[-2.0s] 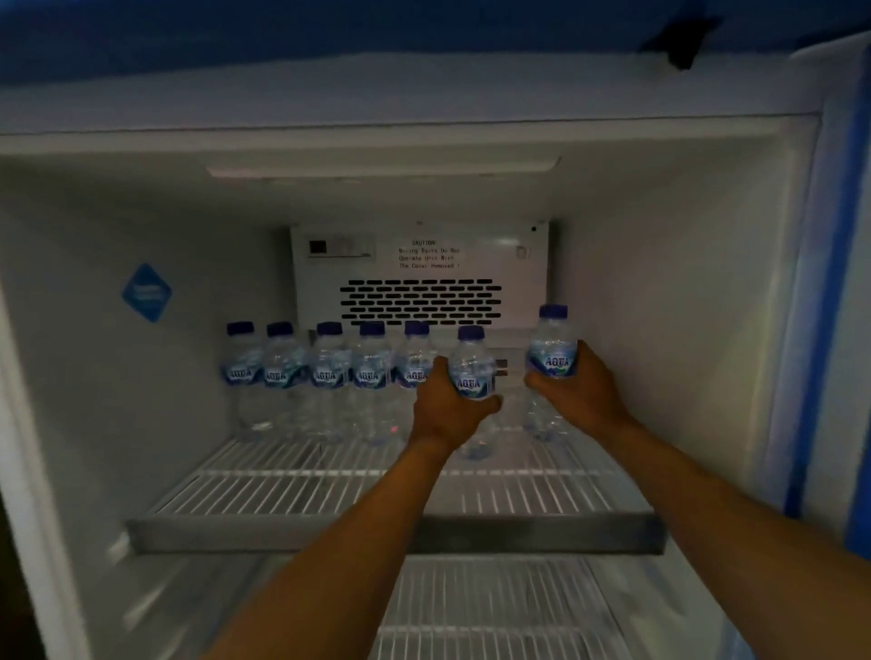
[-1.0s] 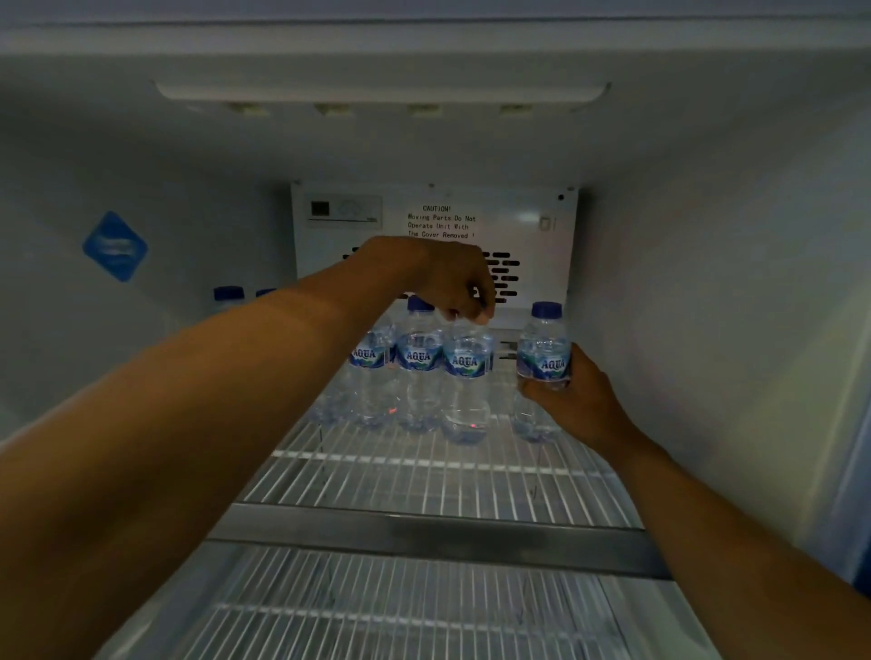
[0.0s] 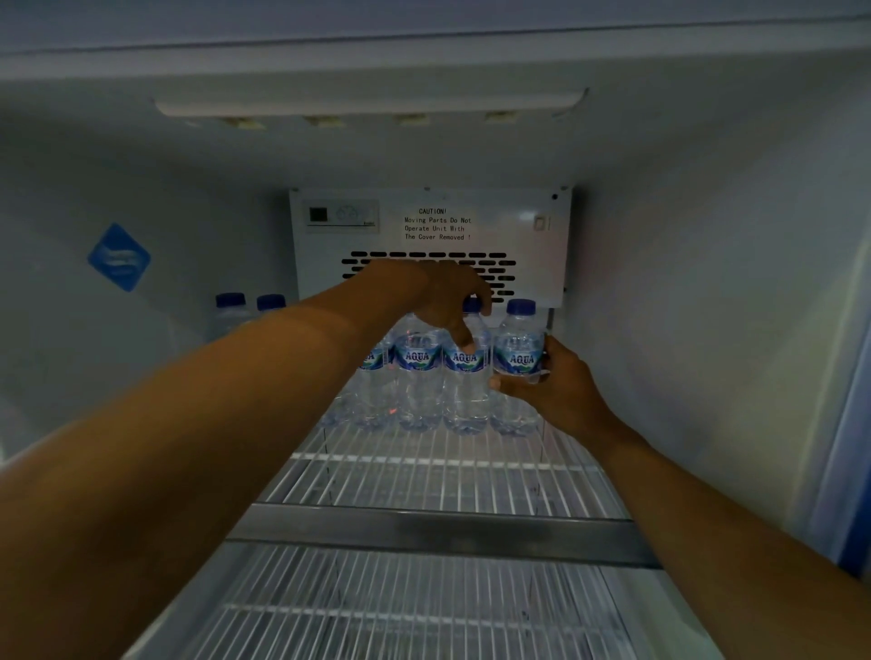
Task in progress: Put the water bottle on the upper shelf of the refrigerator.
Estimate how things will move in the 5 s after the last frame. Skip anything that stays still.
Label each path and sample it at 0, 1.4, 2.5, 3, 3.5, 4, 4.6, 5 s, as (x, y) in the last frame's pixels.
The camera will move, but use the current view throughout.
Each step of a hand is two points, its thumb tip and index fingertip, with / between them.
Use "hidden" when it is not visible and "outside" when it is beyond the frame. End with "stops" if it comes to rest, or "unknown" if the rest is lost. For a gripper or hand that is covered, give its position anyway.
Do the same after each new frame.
small Aqua water bottle: (467, 367) (444, 377) stops
small Aqua water bottle: hidden hidden outside outside hidden outside (577, 391) (561, 373)
left hand: (475, 346)/(488, 307) outside outside outside outside outside/(267, 558) (421, 471)/(412, 455) (421, 474)/(413, 457)
right hand: (495, 383)/(514, 345) outside outside outside outside outside/(524, 635) (552, 402)/(558, 380) (549, 387)/(545, 371)

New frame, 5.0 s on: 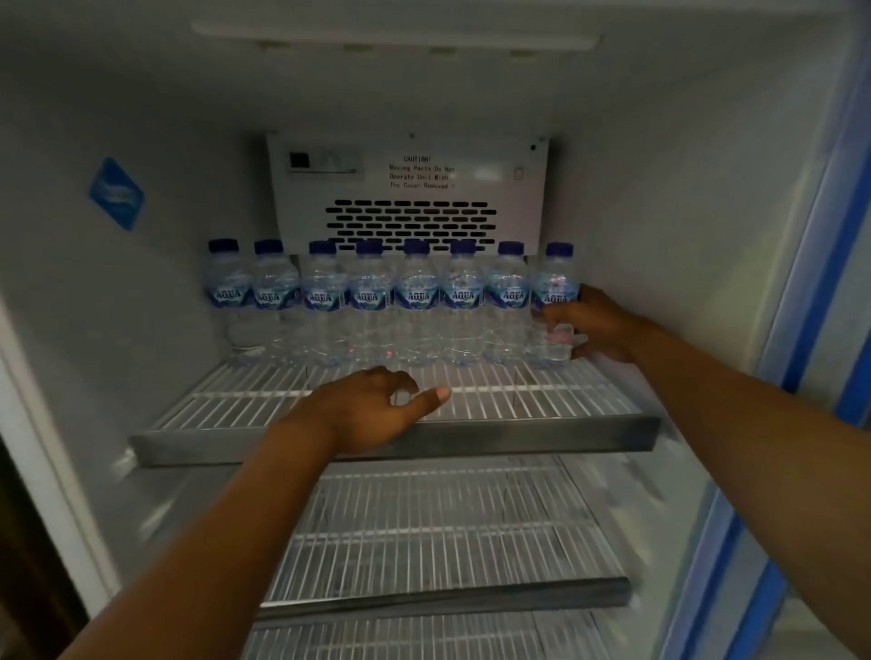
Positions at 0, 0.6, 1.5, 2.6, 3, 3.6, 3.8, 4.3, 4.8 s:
left hand: (444, 390)/(423, 385) (446, 391)/(425, 388) (447, 404)/(422, 351) unknown
right hand: (539, 320)/(534, 307) (536, 316)/(528, 297) (569, 389)/(574, 357) unknown

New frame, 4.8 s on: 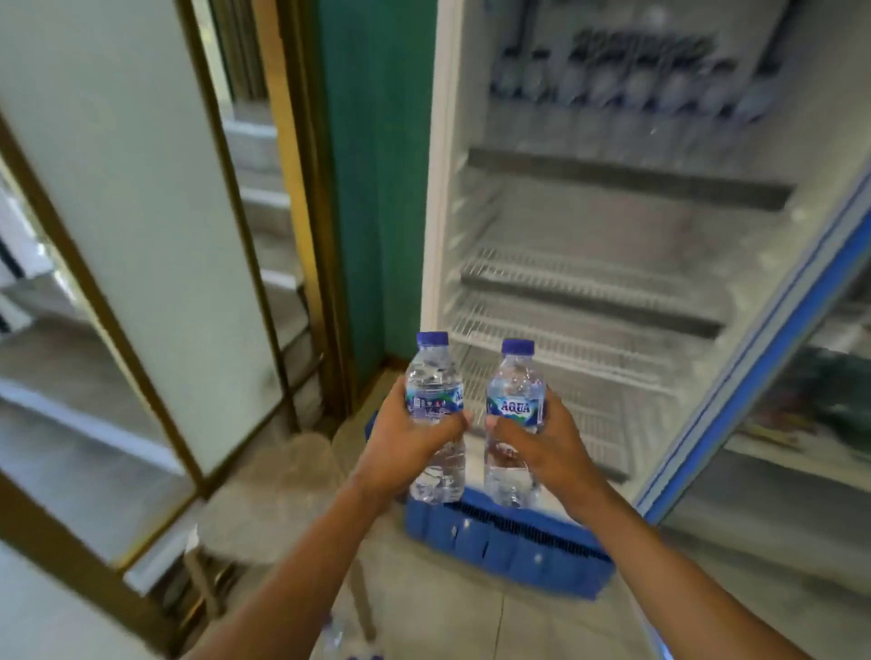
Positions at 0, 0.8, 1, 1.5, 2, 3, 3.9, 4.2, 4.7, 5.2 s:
small Aqua water bottle: (435, 416) (555, 83) (545, 65) (516, 91) (517, 110) (496, 107) stops
small Aqua water bottle: (514, 422) (688, 96) (658, 80) (577, 103) (562, 115) (560, 116) (529, 115) stops
left hand: (468, 415)/(445, 378) (597, 67)/(582, 48) (581, 55)/(566, 39) (533, 93)/(534, 68) (538, 97)/(526, 86) (504, 64)/(509, 58) (502, 100)/(514, 72) (499, 93)/(514, 74) (500, 96)/(513, 66) (497, 68)/(511, 62)
right hand: (489, 423)/(499, 386) (665, 80)/(679, 62) (638, 64)/(654, 47) (558, 96)/(574, 79) (545, 114)/(557, 95) (540, 126)/(561, 101) (507, 132)/(537, 113) (505, 132)/(537, 113) (503, 131)/(542, 109) (503, 136)/(538, 117)

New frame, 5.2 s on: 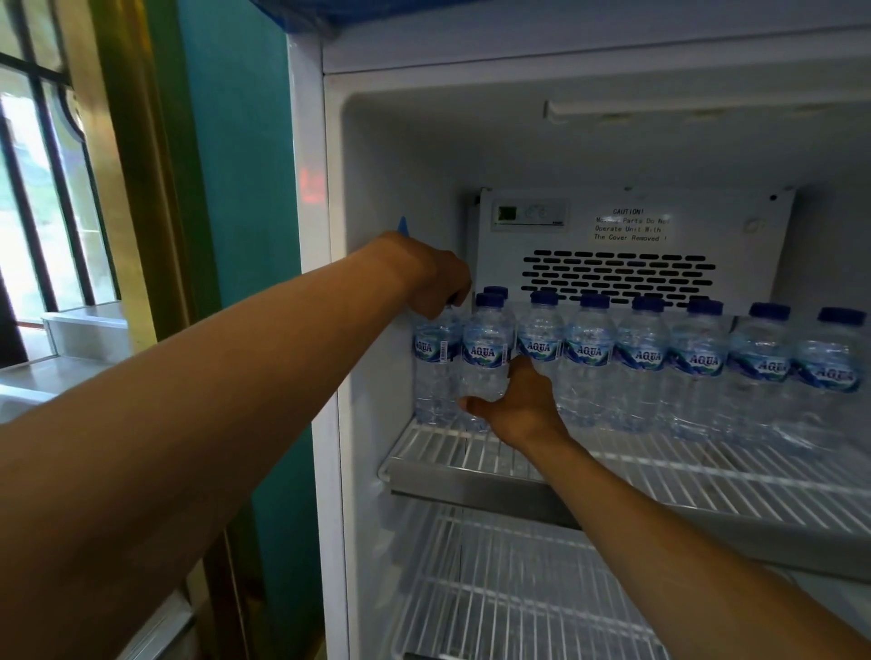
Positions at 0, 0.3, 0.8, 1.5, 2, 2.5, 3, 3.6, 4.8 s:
left hand: (434, 307)/(454, 292) (439, 300)/(456, 292) (447, 327)/(466, 281) outside/(570, 558) unknown
right hand: (454, 399)/(504, 358) (450, 400)/(508, 357) (470, 401)/(518, 363) outside/(827, 579) unknown

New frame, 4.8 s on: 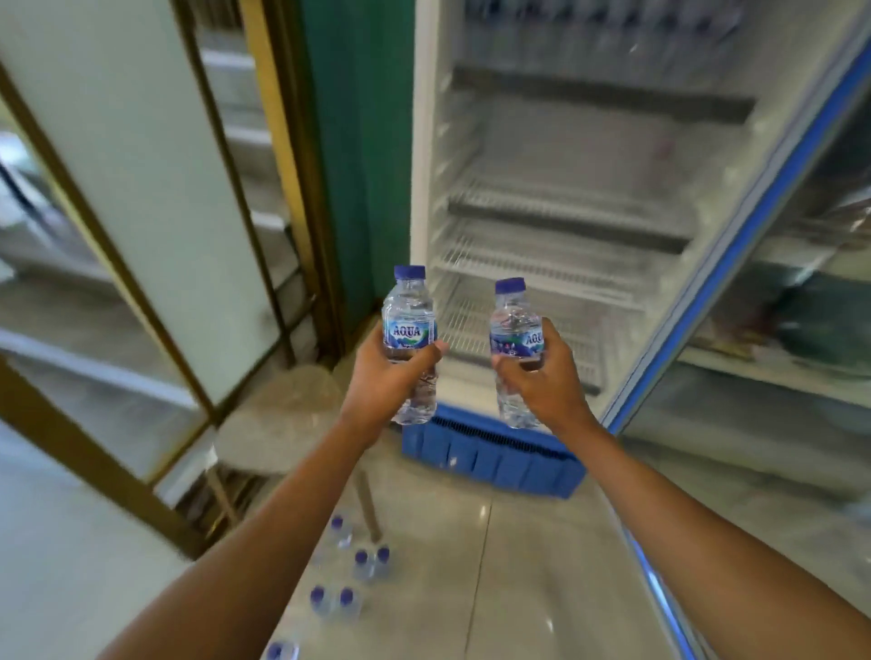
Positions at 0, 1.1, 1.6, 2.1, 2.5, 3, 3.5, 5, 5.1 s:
small Aqua water bottle: (410, 344) outside (555, 40) (555, 25) (547, 29) (539, 30) stops
small Aqua water bottle: (517, 352) (726, 10) (629, 23) (597, 36) (595, 35) (596, 34) (595, 34) (573, 31) (573, 30)
left hand: (441, 347)/(424, 327) outside (579, 39)/(567, 11) outside outside outside outside (520, 78)/(522, 59) (520, 81)/(522, 61)
right hand: (491, 360)/(507, 329) (701, 15)/outside (609, 29)/(629, 0) (574, 41)/(601, 16) (575, 42)/(600, 16) (573, 46)/(597, 18) (575, 57)/(594, 24) (553, 56)/(583, 37) (553, 55)/(583, 35)

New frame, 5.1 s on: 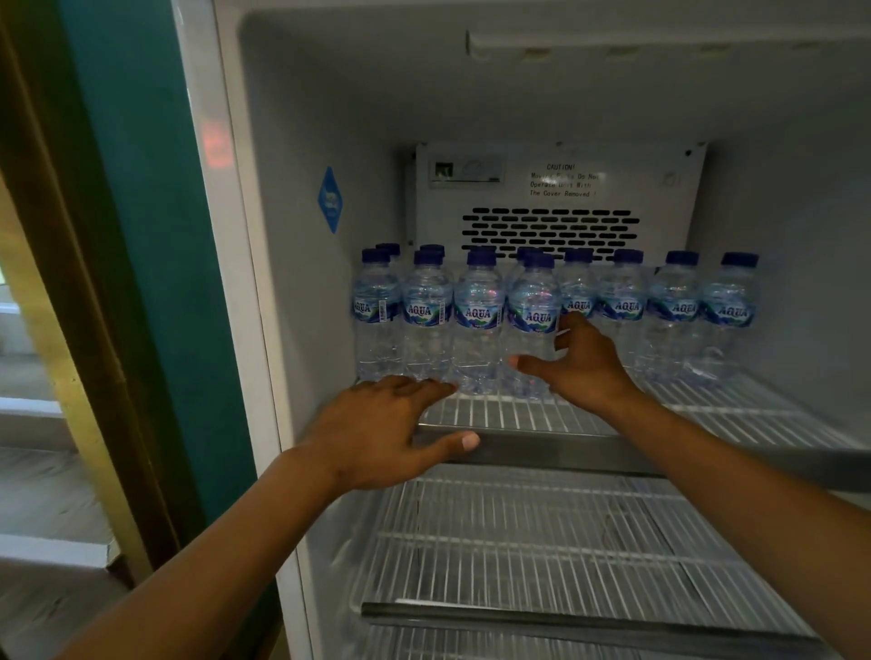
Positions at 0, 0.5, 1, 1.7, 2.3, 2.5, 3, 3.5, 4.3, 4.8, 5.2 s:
small Aqua water bottle: hidden hidden hidden hidden hidden hidden hidden hidden hidden (566, 502) (590, 300)
left hand: (468, 439)/(461, 376) (465, 436)/(456, 380) (499, 491)/(481, 404) unknown
right hand: (507, 357)/(543, 319) (520, 353)/(556, 325) (610, 464)/(591, 411) outside unknown

